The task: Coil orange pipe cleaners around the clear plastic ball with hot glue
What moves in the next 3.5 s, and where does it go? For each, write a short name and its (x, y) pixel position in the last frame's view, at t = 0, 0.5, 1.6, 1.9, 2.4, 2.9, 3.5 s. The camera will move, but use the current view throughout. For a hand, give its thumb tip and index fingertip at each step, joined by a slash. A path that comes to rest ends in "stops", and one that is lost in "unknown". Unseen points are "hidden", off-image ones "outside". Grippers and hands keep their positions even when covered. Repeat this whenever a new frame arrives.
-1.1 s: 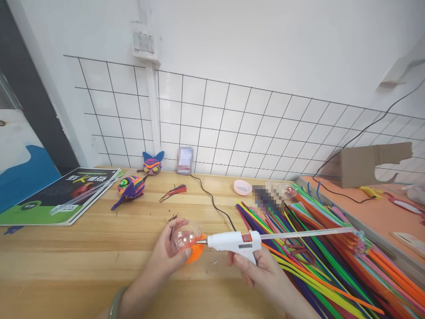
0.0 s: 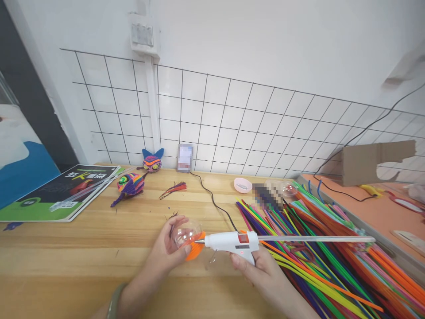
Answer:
clear plastic ball with orange coils: (188, 238) (188, 239) (188, 238) (181, 230) (172, 221) (189, 241) (204, 264)
white hot glue gun: (234, 243) (235, 242) (238, 238) (239, 231) (207, 258) stops
orange pipe cleaner: (315, 276) (315, 276) (315, 276) (315, 276) (315, 276) (285, 257) (265, 277)
left hand: (190, 241)/(183, 219) (190, 241)/(183, 219) (189, 241)/(183, 219) (181, 229)/(174, 210) (174, 221)/(166, 203) (191, 244)/(183, 218) (203, 271)/(199, 235)
right hand: (231, 253)/(241, 270) (231, 253)/(234, 268) (234, 246)/(238, 264) (237, 234)/(236, 252) (232, 239)/(228, 249) (245, 235)/(235, 230) (231, 275)/(230, 283)

